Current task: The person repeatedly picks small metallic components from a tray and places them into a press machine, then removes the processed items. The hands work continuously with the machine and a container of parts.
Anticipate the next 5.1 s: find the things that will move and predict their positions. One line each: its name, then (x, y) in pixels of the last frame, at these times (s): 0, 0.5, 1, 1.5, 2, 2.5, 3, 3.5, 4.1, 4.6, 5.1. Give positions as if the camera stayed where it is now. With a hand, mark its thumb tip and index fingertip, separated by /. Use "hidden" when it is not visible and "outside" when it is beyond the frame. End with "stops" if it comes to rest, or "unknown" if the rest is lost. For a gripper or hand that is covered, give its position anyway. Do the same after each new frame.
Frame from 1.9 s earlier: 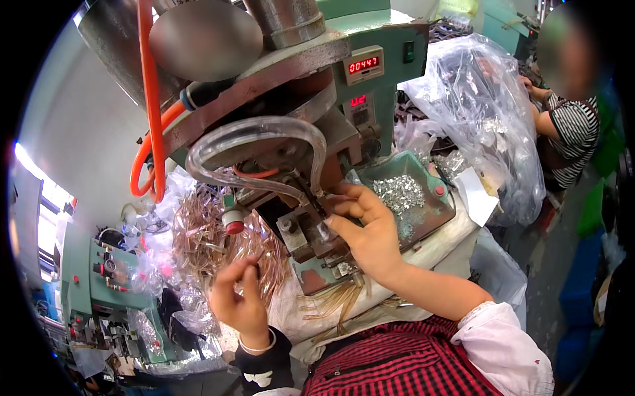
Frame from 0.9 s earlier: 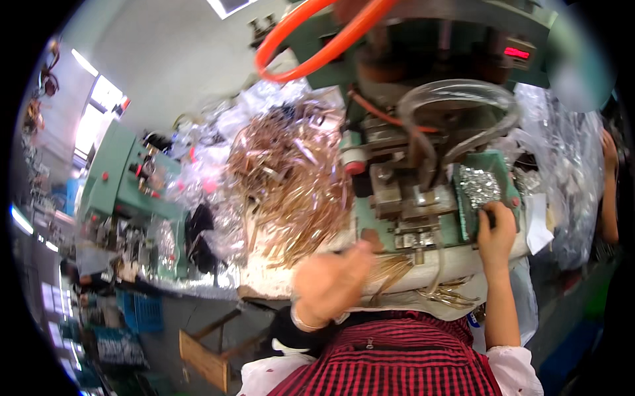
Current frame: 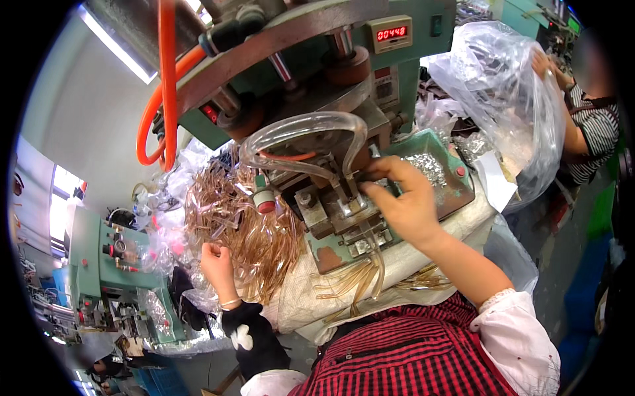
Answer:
translucent amber plastic strip: hidden hidden hidden hidden hidden hidden (245, 225) (289, 238) (379, 258) stops
left hand: (221, 248)/(218, 254) (282, 244)/(266, 240) (388, 260)/(398, 253) (377, 249)/(391, 244) (391, 279)/(398, 268) (191, 259)/(190, 254) (240, 235)/(239, 229) (290, 245)/(292, 250) (382, 245)/(382, 242) (191, 249)/(185, 241) (197, 244)/(198, 239)
right hand: (368, 187)/(369, 169) (360, 221)/(367, 182) (430, 178)/(428, 167) (443, 164)/(441, 153) (436, 196)/(440, 192) (440, 181)/(438, 175) (374, 189)/(370, 172) (360, 218)/(362, 172) (434, 202)/(437, 197) (437, 186)/(439, 178) (438, 192)/(440, 185)

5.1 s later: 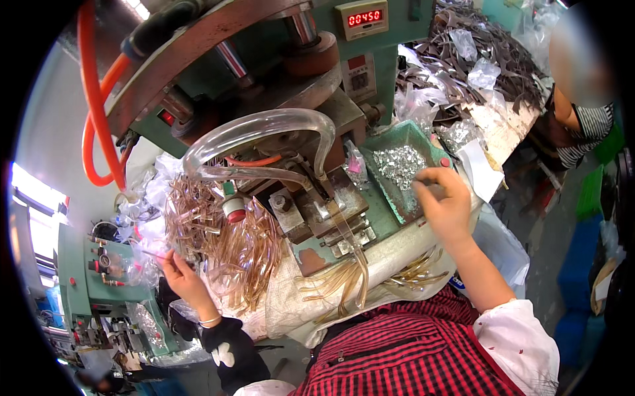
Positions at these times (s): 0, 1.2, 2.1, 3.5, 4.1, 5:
translucent amber plastic strip: (157, 255) (353, 262) (373, 249) hidden hidden hidden
left hand: (177, 255)/(177, 250) (358, 240)/(358, 241) (173, 253)/(170, 253) (357, 238)/(355, 239) (292, 287)/(293, 283) (215, 224)/(215, 221)
right hand: (418, 184)/(419, 177) (429, 166)/(428, 147) (411, 175)/(409, 169) (431, 156)/(429, 143) (422, 185)/(425, 183) (346, 185)/(345, 165)

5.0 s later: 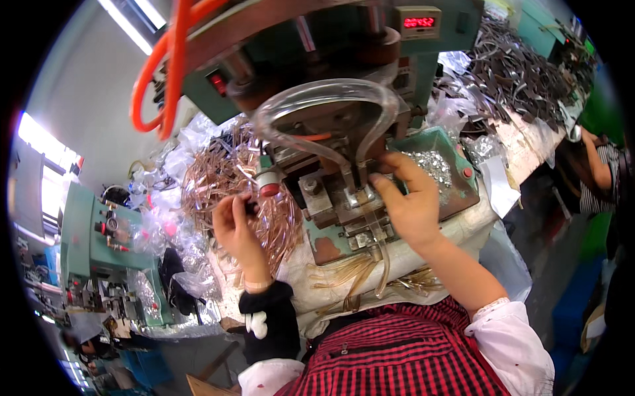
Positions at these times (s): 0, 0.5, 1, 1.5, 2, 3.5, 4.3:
translucent amber plastic strip: (243, 201) (298, 224) (378, 252) (388, 251) (388, 251) hidden hidden
translucent amber plastic strip: hidden hidden hidden hidden (252, 196) (376, 252) (391, 251)
left hand: (236, 201)/(237, 198) (284, 228)/(282, 223) (381, 240)/(386, 239) (245, 246)/(244, 244) (255, 201)/(253, 204) (375, 255)/(379, 244) (238, 207)/(232, 196)
right hand: (377, 179)/(379, 159) (368, 204)/(367, 161) (447, 189)/(450, 180) (445, 182)/(445, 174) (441, 200)/(439, 194) (434, 193)/(437, 187) (418, 188)/(413, 178)

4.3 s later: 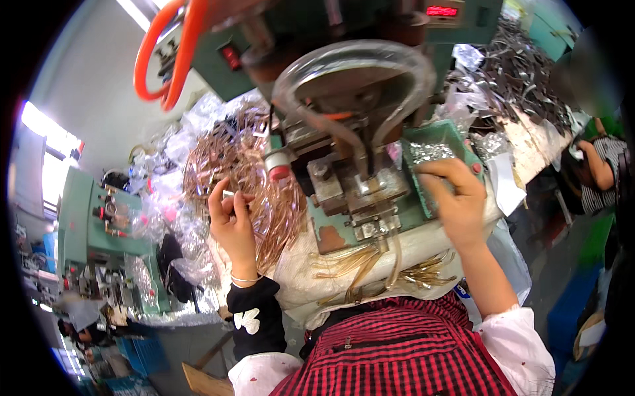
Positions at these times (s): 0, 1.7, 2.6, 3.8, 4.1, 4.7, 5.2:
translucent amber plastic strip: (232, 194) (394, 239) (394, 239) hidden hidden hidden hidden
translucent amber plastic strip: hidden hidden (235, 232) (392, 248) (388, 243) stops
left hand: (238, 193)/(232, 183) (337, 260)/(340, 249) (237, 241)/(235, 229) (379, 230)/(389, 227) (383, 247)/(384, 233) (256, 223)/(251, 224) (238, 202)/(243, 195)
right hand: (426, 179)/(422, 169) (450, 182)/(454, 180) (398, 167)/(405, 137) (452, 178)/(453, 171) (443, 184)/(448, 183) (451, 177)/(450, 169) (380, 172)/(385, 148)

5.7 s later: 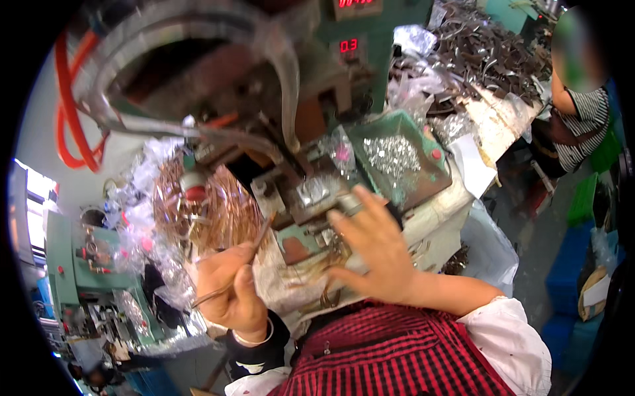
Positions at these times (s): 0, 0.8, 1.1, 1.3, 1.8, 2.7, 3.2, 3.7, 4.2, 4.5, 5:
translucent amber plastic strip: (245, 262) (308, 319) hidden hidden hidden (327, 303) (330, 257) (323, 289) (331, 262) (337, 252) (336, 258)
bunch of amber plastic strips: (325, 272) (371, 276) (379, 273) (421, 250) (461, 268) hidden hidden hidden hidden hidden hidden
cream woven sheet: (332, 292) (356, 274) (371, 260) (389, 244) (377, 266) (377, 266) (379, 265) (345, 281) stops
left hand: (244, 265)/(244, 256) (307, 324)/(301, 323) (349, 298)/(342, 296) (414, 265)/(407, 262) (393, 300)/(383, 304) (326, 284)/(327, 285) (308, 258)/(303, 247) (315, 290)/(311, 283) (336, 240)/(338, 235) (344, 232)/(342, 229) (237, 248)/(237, 244)
right hand: (338, 261)/(335, 210) (392, 290)/(389, 285) (407, 288)/(402, 287) (443, 271)/(440, 267) (453, 292)/(454, 293) (433, 247)/(434, 239) (433, 279)/(432, 275) (357, 214)/(356, 202) (380, 192)/(380, 187) (412, 146)/(411, 138) (411, 172)/(411, 166)

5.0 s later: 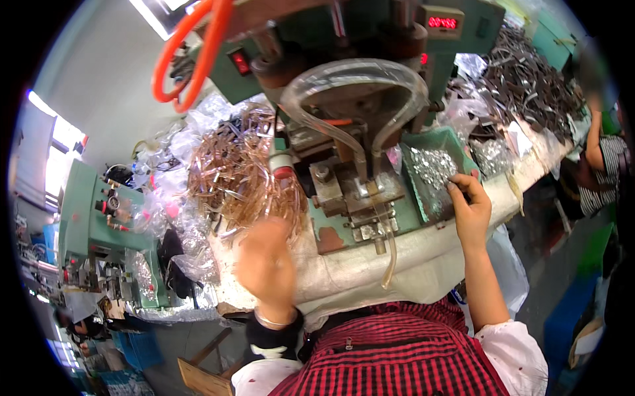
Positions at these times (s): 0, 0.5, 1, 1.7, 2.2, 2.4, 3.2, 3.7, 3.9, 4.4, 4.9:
translucent amber plastic strip: hidden hidden (253, 194) (301, 273) (393, 241) (387, 233) (384, 243) (384, 243) (384, 243) hidden hidden
translucent amber plastic strip: hidden hidden hidden hidden hidden hidden hidden hidden (258, 212) (284, 207) (381, 231)
left hand: (281, 227)/(282, 224) (262, 199)/(255, 195) (256, 198)/(254, 195) (291, 259)/(307, 251) (386, 222)/(410, 245) (380, 206)/(397, 224) (199, 208)/(196, 205) (231, 185)/(230, 185) (258, 216)/(257, 210) (285, 224)/(283, 210) (388, 246)/(395, 239)
right hand: (451, 186)/(452, 181) (461, 200)/(461, 195) (379, 170)/(384, 148) (412, 225)/(421, 198) (380, 216)/(383, 208) (430, 182)/(431, 180) (434, 162)/(433, 158) (466, 197)/(464, 188) (399, 185)/(396, 169) (374, 189)/(378, 154) (438, 182)/(441, 178)

